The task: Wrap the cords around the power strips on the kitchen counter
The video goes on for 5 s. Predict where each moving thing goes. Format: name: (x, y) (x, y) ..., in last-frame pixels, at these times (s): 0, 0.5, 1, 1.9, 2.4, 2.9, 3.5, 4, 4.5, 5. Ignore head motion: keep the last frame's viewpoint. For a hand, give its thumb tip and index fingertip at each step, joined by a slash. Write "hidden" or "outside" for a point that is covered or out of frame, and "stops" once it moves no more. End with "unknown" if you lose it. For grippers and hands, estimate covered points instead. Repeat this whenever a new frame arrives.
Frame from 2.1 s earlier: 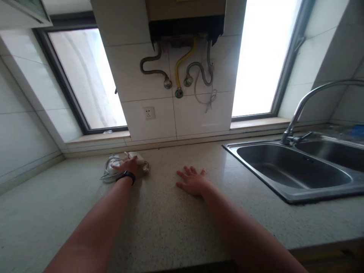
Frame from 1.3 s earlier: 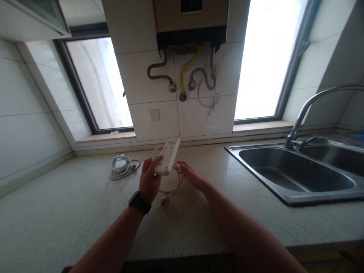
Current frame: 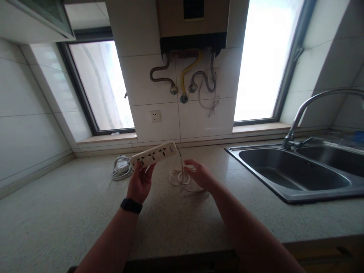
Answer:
white rectangular power strip with cord: (154, 155) (146, 154) (153, 157) (156, 169) (159, 173) (158, 179) (164, 177) (165, 177) (163, 178) (168, 179)
left hand: (138, 163)/(141, 158) (131, 162)/(135, 157) (146, 167)/(148, 161) (149, 173)/(145, 173) (160, 175)/(154, 164) (173, 182)/(177, 180) (158, 169)/(158, 176) (148, 167)/(149, 174) (138, 165)/(140, 171) (144, 166)/(144, 174)
right hand: (186, 167)/(185, 163) (184, 189)/(186, 182) (194, 162)/(196, 166) (198, 155)/(197, 160) (198, 155)/(194, 157) (193, 157)/(188, 159) (193, 160)/(178, 165) (184, 169)/(176, 177) (181, 175)/(178, 176) (201, 161)/(195, 158)

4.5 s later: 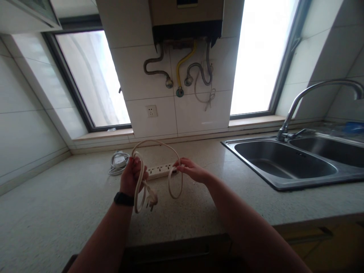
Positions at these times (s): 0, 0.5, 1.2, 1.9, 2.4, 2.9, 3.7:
white rectangular power strip with cord: (159, 171) (163, 172) (167, 171) (161, 173) (143, 168) stops
left hand: (133, 159)/(136, 164) (140, 159)/(140, 168) (144, 186)/(159, 170) (170, 165)/(173, 166) (150, 162)/(153, 160) (163, 179)/(166, 173) (174, 182)/(176, 177)
right hand: (177, 168)/(174, 169) (195, 153)/(190, 151) (213, 137)/(211, 138) (203, 142)/(197, 148) (200, 149)/(201, 150) (219, 153)/(215, 150) (197, 155)/(192, 148)

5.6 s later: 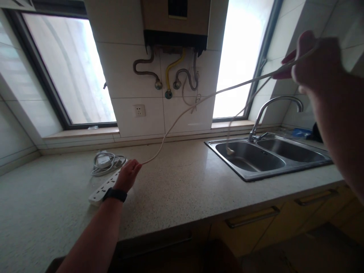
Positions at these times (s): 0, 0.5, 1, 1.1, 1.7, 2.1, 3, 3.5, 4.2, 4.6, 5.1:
white rectangular power strip with cord: (107, 187) (110, 184) (122, 171) (123, 170) (138, 152) (144, 160) (142, 176) (143, 177) (138, 161) stops
left hand: (141, 165)/(137, 170) (152, 179)/(154, 170) (129, 175)/(122, 173) (131, 173)/(124, 170) (143, 159)/(133, 147) (143, 159)/(145, 154) (139, 162)/(154, 166) (141, 163)/(156, 171) (131, 155)/(139, 153) stops

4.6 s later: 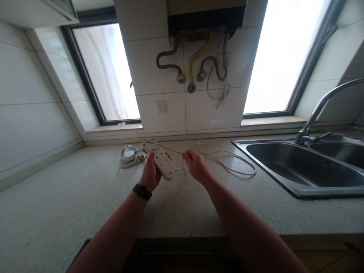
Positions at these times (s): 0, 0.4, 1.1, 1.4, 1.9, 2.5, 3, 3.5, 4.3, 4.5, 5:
white rectangular power strip with cord: (159, 159) (158, 159) (152, 156) (154, 157) (162, 151) (173, 160) (166, 157) (164, 152) (166, 163) (168, 170) (171, 192)
left hand: (153, 153)/(161, 151) (153, 153)/(160, 151) (138, 151)/(151, 149) (139, 150)/(153, 146) (152, 151)/(134, 146) (172, 170)/(173, 164) (171, 162)/(170, 162) (167, 161)/(165, 161) (168, 163)/(173, 158) (168, 168)/(179, 164) (165, 188)/(182, 202)
right hand: (183, 154)/(184, 159) (181, 156)/(183, 163) (172, 165)/(171, 171) (168, 172)/(168, 174) (179, 158)/(178, 162) (191, 149)/(187, 161) (183, 153)/(180, 162) (184, 153)/(180, 160) (189, 153)/(189, 162) (188, 154)/(186, 162) unknown

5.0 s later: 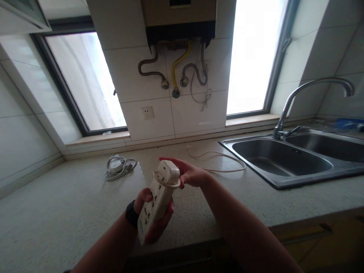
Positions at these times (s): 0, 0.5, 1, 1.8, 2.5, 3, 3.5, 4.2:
white rectangular power strip with cord: (158, 201) (162, 198) (167, 164) (168, 165) (171, 160) (169, 161) (163, 161) (164, 178)
left hand: (151, 197)/(169, 210) (160, 191)/(187, 202) (172, 181)/(167, 165) (171, 182)/(168, 165) (160, 167)/(157, 160) (164, 170)/(160, 156) (165, 174)/(155, 155) (161, 179)/(172, 173)

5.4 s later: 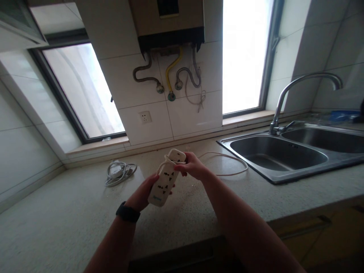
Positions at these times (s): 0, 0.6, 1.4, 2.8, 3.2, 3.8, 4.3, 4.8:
white rectangular power strip with cord: (167, 177) (167, 164) (165, 181) (168, 168) (160, 169) (160, 180) (155, 184) (154, 192)
left hand: (159, 175)/(170, 171) (162, 180)/(157, 157) (166, 200)/(175, 182) (169, 183)/(161, 160) (166, 180)/(155, 158) (166, 180)/(163, 162) (155, 184)/(162, 173) (148, 186)/(166, 180)
right hand: (173, 169)/(175, 165) (164, 169)/(168, 163) (174, 175)/(171, 161) (165, 174)/(166, 171) (170, 174)/(167, 166) (169, 170)/(174, 169) (171, 172)/(174, 165) (168, 176)/(163, 163)

